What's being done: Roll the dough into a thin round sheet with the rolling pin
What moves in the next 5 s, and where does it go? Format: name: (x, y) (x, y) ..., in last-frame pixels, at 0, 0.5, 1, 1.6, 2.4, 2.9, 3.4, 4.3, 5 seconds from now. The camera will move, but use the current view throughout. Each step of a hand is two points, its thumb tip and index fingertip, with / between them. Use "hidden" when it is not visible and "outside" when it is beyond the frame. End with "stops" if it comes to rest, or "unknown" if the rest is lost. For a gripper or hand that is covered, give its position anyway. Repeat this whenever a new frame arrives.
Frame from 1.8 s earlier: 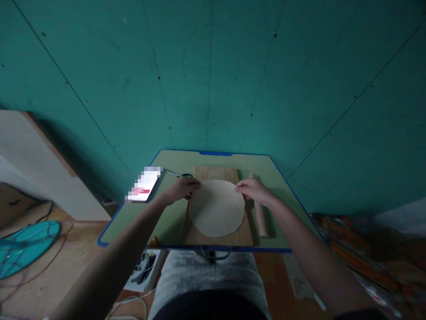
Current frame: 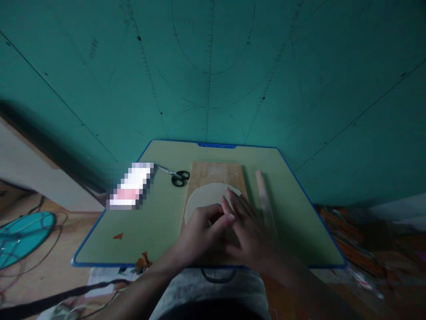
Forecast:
left hand: (234, 217)/(233, 222) (231, 214)/(223, 233) (228, 230)/(221, 246) (229, 221)/(217, 239) (186, 216)/(188, 209) (193, 220)/(187, 201) stops
right hand: (222, 237)/(220, 197) (224, 242)/(218, 205) (218, 250)/(216, 205) (216, 255)/(207, 208) (263, 223)/(265, 202) (264, 225)/(262, 206) (256, 227)/(251, 206) (252, 225)/(245, 208) (255, 225)/(249, 207)

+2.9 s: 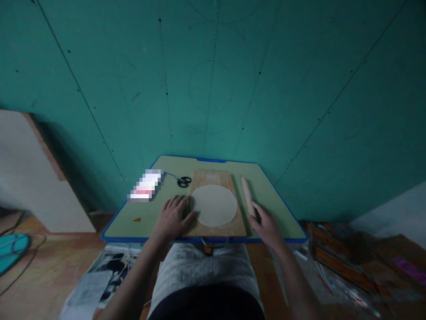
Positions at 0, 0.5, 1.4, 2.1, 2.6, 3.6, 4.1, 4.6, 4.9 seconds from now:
left hand: (195, 211)/(190, 198) (193, 212)/(191, 198) (193, 211)/(190, 199) (192, 211)/(189, 198) (191, 211)/(189, 199) (185, 208)/(186, 197) stops
right hand: (250, 214)/(248, 202) (244, 214)/(239, 200) (240, 213)/(235, 203) (243, 214)/(238, 202) (246, 215)/(238, 204) stops

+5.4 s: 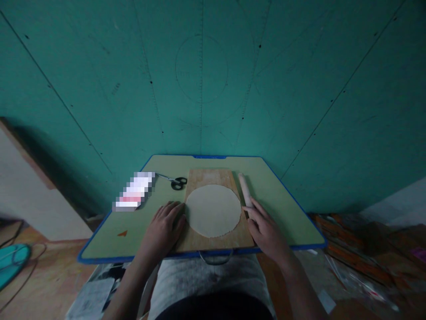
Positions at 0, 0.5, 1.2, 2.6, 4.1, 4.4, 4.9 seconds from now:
wooden rolling pin: (248, 201) (248, 201) (243, 195) (241, 192) (248, 200) (252, 195) (244, 154)
right hand: (250, 218)/(240, 208) (251, 220)/(241, 210) (245, 215)/(236, 203) (232, 201)/(228, 191) (245, 195)/(243, 184) (247, 190)/(247, 176) (231, 148)/(238, 153)

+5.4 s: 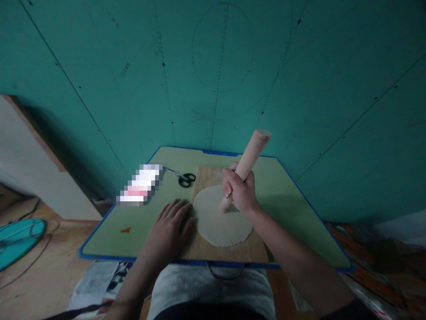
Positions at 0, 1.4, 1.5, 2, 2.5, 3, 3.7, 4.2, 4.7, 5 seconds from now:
wooden rolling pin: (242, 172) (249, 160) (247, 161) (242, 168) (241, 169) (236, 170) (237, 172) (235, 163) (216, 218) (215, 197)
left hand: (190, 218)/(192, 206) (189, 218)/(191, 206) (190, 218)/(191, 206) (190, 218)/(192, 207) (191, 218)/(192, 206) (191, 217)/(192, 206) (192, 218)/(191, 206) (185, 207)/(181, 187) (194, 223)/(194, 207) (195, 204)/(193, 196)
right hand: (221, 168)/(231, 185) (224, 173)/(231, 186) (221, 175)/(229, 187) (216, 183)/(224, 196) (215, 187)/(224, 200) (212, 189)/(222, 202) (214, 192)/(223, 202) (236, 177)/(245, 184) (229, 227)/(240, 220) (229, 201)/(242, 198)

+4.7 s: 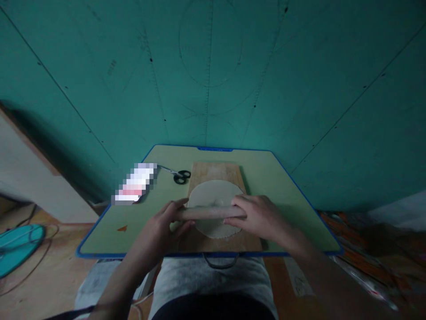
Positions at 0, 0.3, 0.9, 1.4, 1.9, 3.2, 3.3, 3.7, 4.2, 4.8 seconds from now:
wooden rolling pin: (212, 212) (210, 192) (214, 190) (210, 201) (214, 204) (209, 209) (210, 211) (225, 217) (235, 232) (246, 228)
left hand: (190, 218)/(189, 202) (189, 199)/(188, 192) (186, 196)/(190, 192) (191, 203)/(189, 202) (207, 216)/(207, 196) (190, 247)/(206, 213) (192, 247)/(209, 213) (232, 276)/(245, 235) (186, 204)/(185, 208) (192, 202)/(187, 213)
right hand: (225, 221)/(235, 213) (224, 195)/(236, 191) (233, 178)/(246, 187) (239, 189)/(237, 189) (224, 191)/(217, 179) (197, 173)/(198, 174) (197, 175)/(198, 173) (219, 190)/(212, 177) (234, 189)/(222, 184) (240, 188)/(240, 198)

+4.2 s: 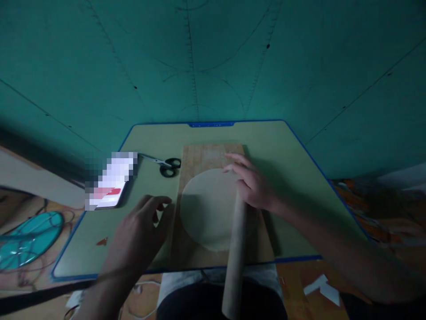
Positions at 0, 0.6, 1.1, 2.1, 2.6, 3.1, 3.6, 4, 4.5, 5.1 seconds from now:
wooden rolling pin: (238, 233) (253, 234) (280, 228) (282, 222) (283, 224) (281, 225) (284, 234) (222, 209) (205, 211) (221, 215)
left hand: (174, 208)/(175, 208) (182, 202)/(179, 212) (181, 203)/(182, 202) (186, 206)/(184, 205) (184, 201)/(175, 215) (174, 202)/(171, 194) (243, 296)/(252, 281) (213, 279)/(215, 221) (193, 254)/(206, 213) (234, 270)/(254, 241)
right hand: (236, 180)/(220, 173) (244, 181)/(243, 193) (268, 156)/(276, 179) (256, 161)/(265, 179) (256, 162)/(266, 179) (254, 162)/(265, 178) (267, 143)/(281, 163) (221, 121)/(228, 135) (190, 155)/(193, 158) (211, 169)/(204, 156)

